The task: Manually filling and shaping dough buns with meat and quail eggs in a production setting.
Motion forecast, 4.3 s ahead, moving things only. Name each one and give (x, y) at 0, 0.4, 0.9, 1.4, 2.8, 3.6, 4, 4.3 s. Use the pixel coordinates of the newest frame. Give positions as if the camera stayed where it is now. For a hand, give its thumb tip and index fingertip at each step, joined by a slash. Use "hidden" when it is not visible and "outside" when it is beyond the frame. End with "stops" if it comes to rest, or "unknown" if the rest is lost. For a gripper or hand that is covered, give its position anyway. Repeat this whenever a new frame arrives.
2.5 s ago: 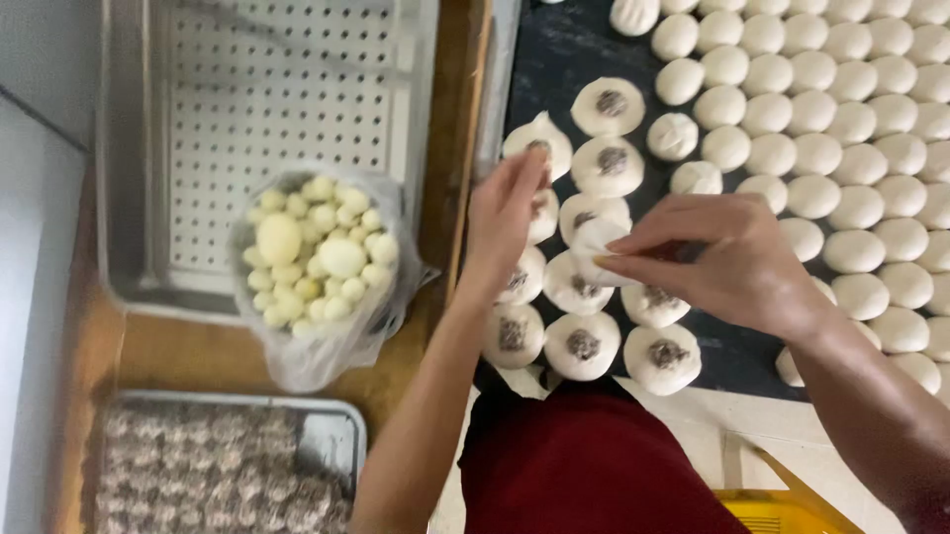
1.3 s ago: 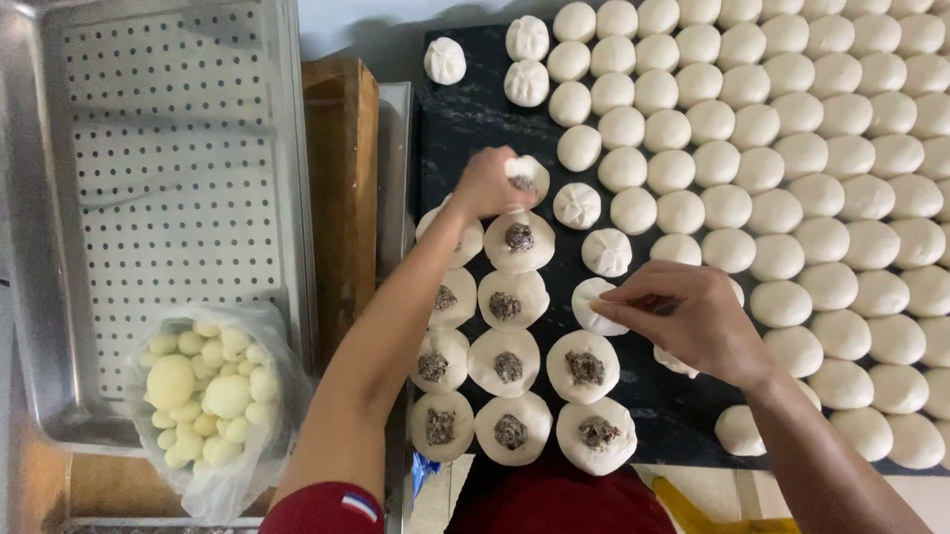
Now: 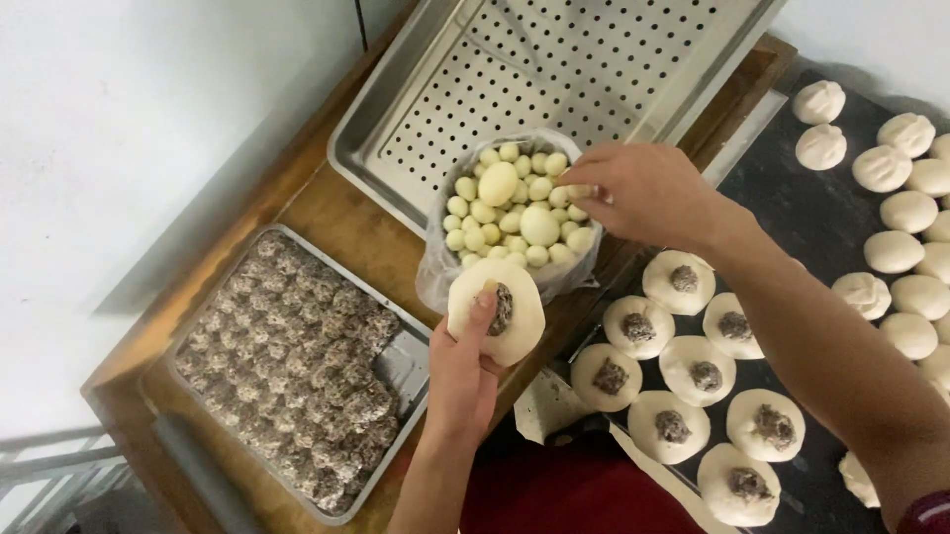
meat-filled dough bun: (496, 311) (471, 296) (530, 289) (554, 281) (610, 314) (623, 341) (627, 328) (610, 320)
peeled quail egg: (580, 190) (566, 189) (529, 280) (551, 270) hidden hidden hidden hidden
left hand: (481, 295)/(499, 281) (449, 279)/(473, 265) (530, 288)/(542, 267) (535, 270)/(552, 254) (624, 309)/(624, 291) (615, 317)/(651, 305) (610, 310)/(645, 289) (608, 323)/(647, 289)
right hand: (575, 200)/(566, 184) (563, 203)/(566, 179) (549, 307)/(540, 274) (593, 319)/(589, 297) (647, 341)/(643, 316) (654, 346)/(645, 310) (661, 343)/(658, 323) (629, 355)/(623, 329)

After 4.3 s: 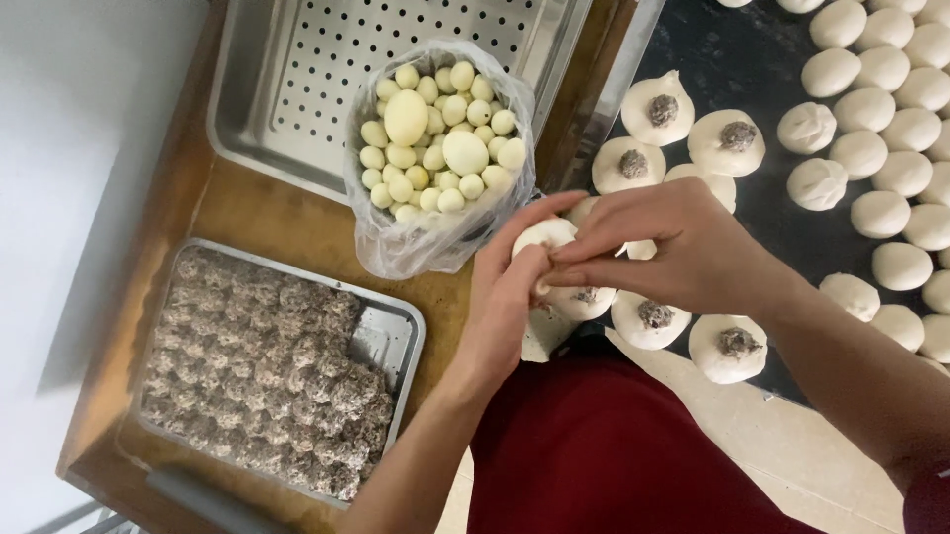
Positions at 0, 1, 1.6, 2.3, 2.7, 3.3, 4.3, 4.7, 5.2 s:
meat-filled dough bun: (546, 252) (631, 244) (881, 224) (811, 45) (779, 34) stops
meat-filled dough bun: (727, 142) (727, 142) (727, 156) (766, 164) (774, 69) (477, 246) (410, 258) (424, 245) (472, 238)
peeled quail egg: hidden hidden hidden hidden hidden hidden (402, 255) (407, 240) (461, 233)
left hand: (543, 258)/(575, 204) (564, 170)/(647, 186) (753, 107)/(726, 122) (761, 177)/(780, 137) (808, 52)/(794, 53) (439, 235)/(464, 202) (393, 261)/(409, 230) (395, 247)/(407, 211) (458, 235)/(455, 198)
right hand: (574, 285)/(560, 260) (661, 261)/(661, 241) (906, 230)/(901, 224) (824, 28)/(833, 27) (819, 77)/(796, 75) (477, 116)/(459, 103) (424, 279)/(363, 203) (501, 286)/(460, 251) (538, 246)/(528, 204)

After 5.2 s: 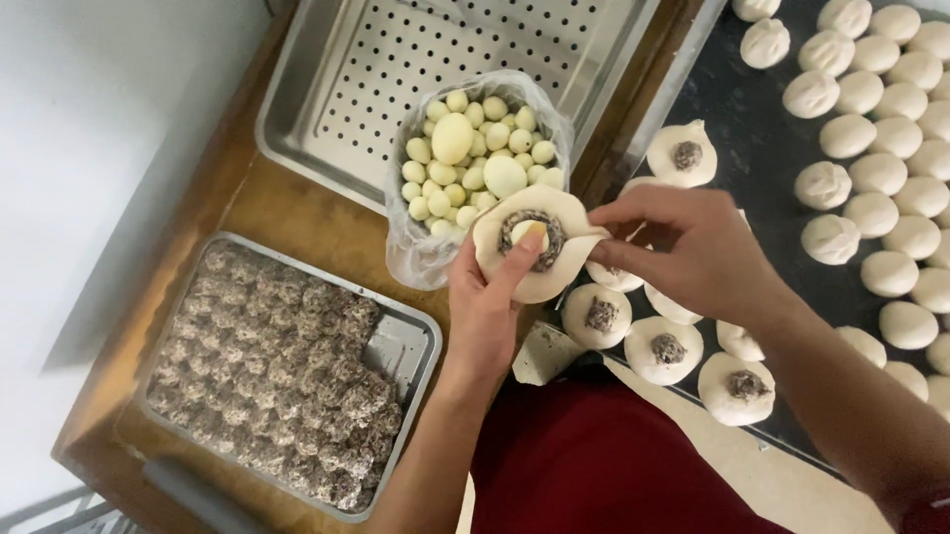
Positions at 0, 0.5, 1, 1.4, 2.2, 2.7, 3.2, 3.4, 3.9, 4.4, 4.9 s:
meat-filled dough bun: (534, 243) (567, 269) (580, 265) (588, 244) (624, 274) (619, 296) (631, 271) (659, 276) (820, 279) (887, 283) (867, 270)
meat-filled dough bun: (683, 154) (683, 154) (683, 154) (683, 154) (683, 154) (683, 154) (683, 154) (683, 154) (699, 176) (672, 183) (743, 161)
peeled quail egg: (528, 236) (566, 251) hidden hidden hidden hidden hidden hidden hidden hidden hidden
left hand: (529, 235)/(525, 204) (577, 253)/(582, 235) (593, 262)/(592, 234) (578, 244)/(574, 212) (585, 253)/(609, 231) (558, 232)/(637, 243) (628, 239)/(652, 245) (635, 224)/(679, 244) (729, 140)/(722, 132) (706, 194)/(689, 153) (768, 177)/(793, 138)
right hand: (597, 256)/(591, 217) (624, 280)/(611, 247) (628, 289)/(616, 260) (633, 268)/(631, 245) (657, 282)/(655, 268) (652, 315)/(648, 295) (640, 314)/(652, 259) (679, 297)/(683, 272) (844, 294)/(839, 289) (890, 295)/(877, 294) (874, 275)/(863, 276)

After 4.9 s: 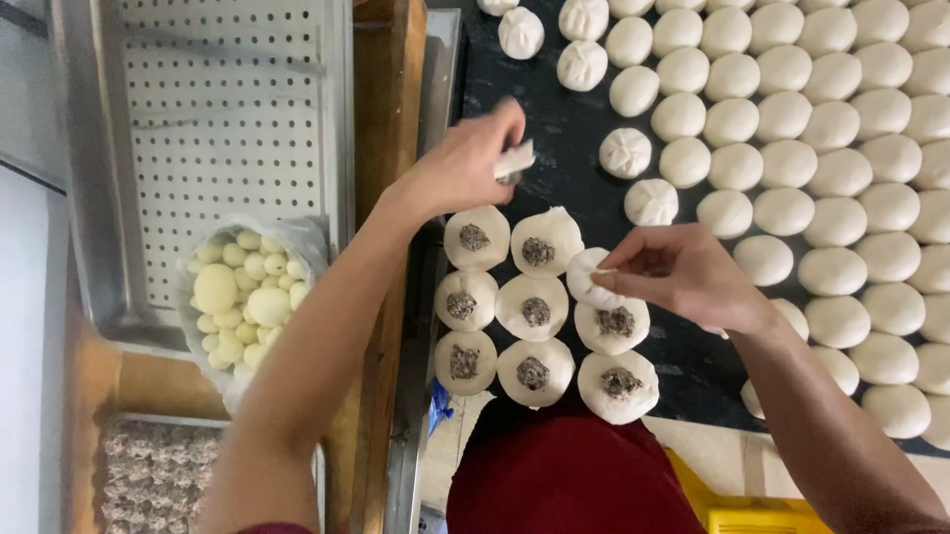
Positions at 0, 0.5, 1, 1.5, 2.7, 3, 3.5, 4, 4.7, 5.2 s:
meat-filled dough bun: (595, 277) (471, 104) (468, 96) stops
meat-filled dough bun: (512, 162) (416, 332) (263, 460) (231, 456) (232, 436) (248, 446) (299, 435) (308, 421) (314, 437) (299, 448)
peeled quail egg: hidden hidden hidden (193, 335) (190, 467) (214, 468) hidden hidden hidden hidden
left hand: (509, 194)/(514, 145) (351, 320)/(393, 292) (197, 490)/(233, 444) (147, 501)/(179, 447) (169, 484)/(189, 437) (197, 483)/(216, 432) (253, 466)/(280, 421) (268, 459)/(283, 415) (223, 491)/(268, 433) (216, 499)/(256, 423)
right hand: (602, 281)/(605, 277) (461, 101)/(472, 95) (292, 205)/(289, 187) (200, 347)/(187, 322) (250, 464)/(225, 435) (247, 473)/(237, 443) (288, 460)/(259, 424) (291, 470)/(253, 434) (284, 468)/(267, 420) (262, 496)/(252, 478)

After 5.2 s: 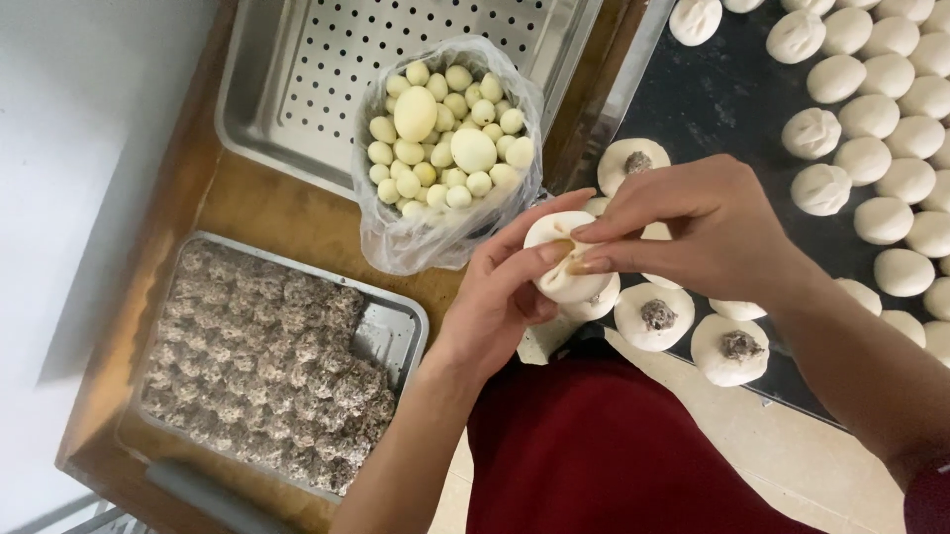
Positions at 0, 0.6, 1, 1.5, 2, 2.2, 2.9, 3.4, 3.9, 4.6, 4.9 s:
meat-filled dough bun: (567, 257) (546, 238) (593, 251) (777, 116) (742, 54) (750, 30) stops
meat-filled dough bun: (634, 165) (634, 165) (634, 165) (634, 165) (634, 165) (652, 175) (669, 171) (643, 157) (424, 275) (421, 250) (417, 247)
left hand: (557, 247)/(583, 197) (486, 196)/(557, 198) (574, 196)/(618, 201) (689, 211)/(679, 206) (657, 132)/(667, 118) (663, 144)/(655, 138) (666, 198)/(659, 154) (689, 184)/(655, 137) (393, 268)/(418, 240) (393, 241)/(415, 211) (378, 239)/(402, 207)
right hand: (595, 263)/(590, 241) (567, 308)/(554, 199) (630, 269)/(628, 243) (806, 114)/(811, 109) (768, 43)/(779, 27) (802, 65)/(798, 51) (797, 158)/(781, 137) (705, 67)/(687, 54) (509, 91)/(460, 88) (493, 97)/(450, 85) (483, 95)/(461, 71)

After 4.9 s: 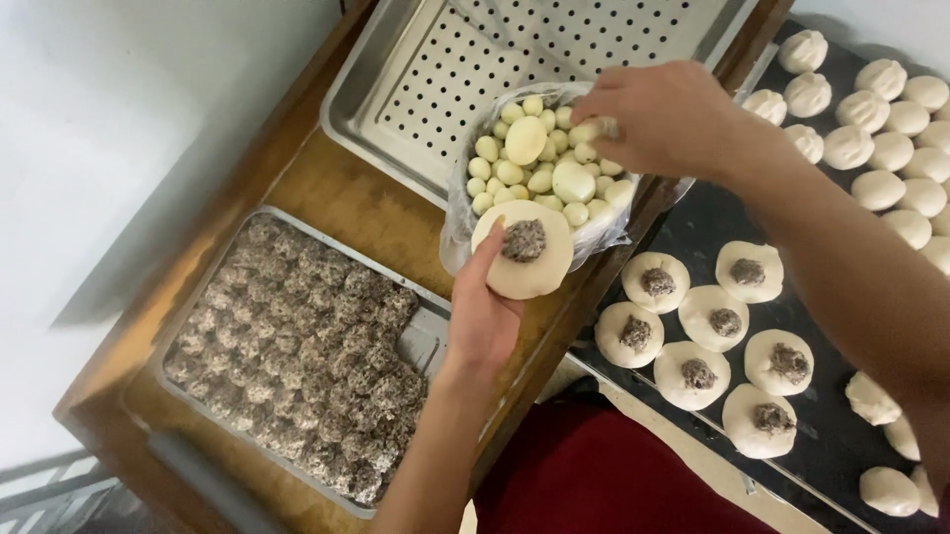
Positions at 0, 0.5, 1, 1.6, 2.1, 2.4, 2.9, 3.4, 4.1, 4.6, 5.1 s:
meat-filled dough bun: (522, 249) (556, 238) (598, 233) (639, 263) (644, 260) (658, 274) (681, 269) (687, 275) (651, 270) (731, 289) (892, 235)
peeled quail egg: (588, 131) (561, 235) (592, 227) (646, 257) hidden hidden hidden hidden hidden hidden hidden
left hand: (495, 231)/(513, 212) (565, 237)/(558, 217) (595, 227)/(592, 206) (653, 255)/(658, 236) (669, 256)/(671, 240) (670, 273)/(680, 247) (660, 261)/(684, 236) (672, 253)/(688, 232) (617, 217)/(670, 242) (736, 238)/(754, 256) (766, 271)/(746, 271)
right hand: (606, 142)/(591, 118) (586, 272)/(580, 224) (646, 267)/(653, 240) (691, 288)/(680, 260) (698, 288)/(693, 260) (696, 291)/(690, 267) (713, 283)/(709, 261) (725, 276)/(723, 261) (690, 327)/(696, 228) (765, 308)/(763, 290) (898, 243)/(903, 238)

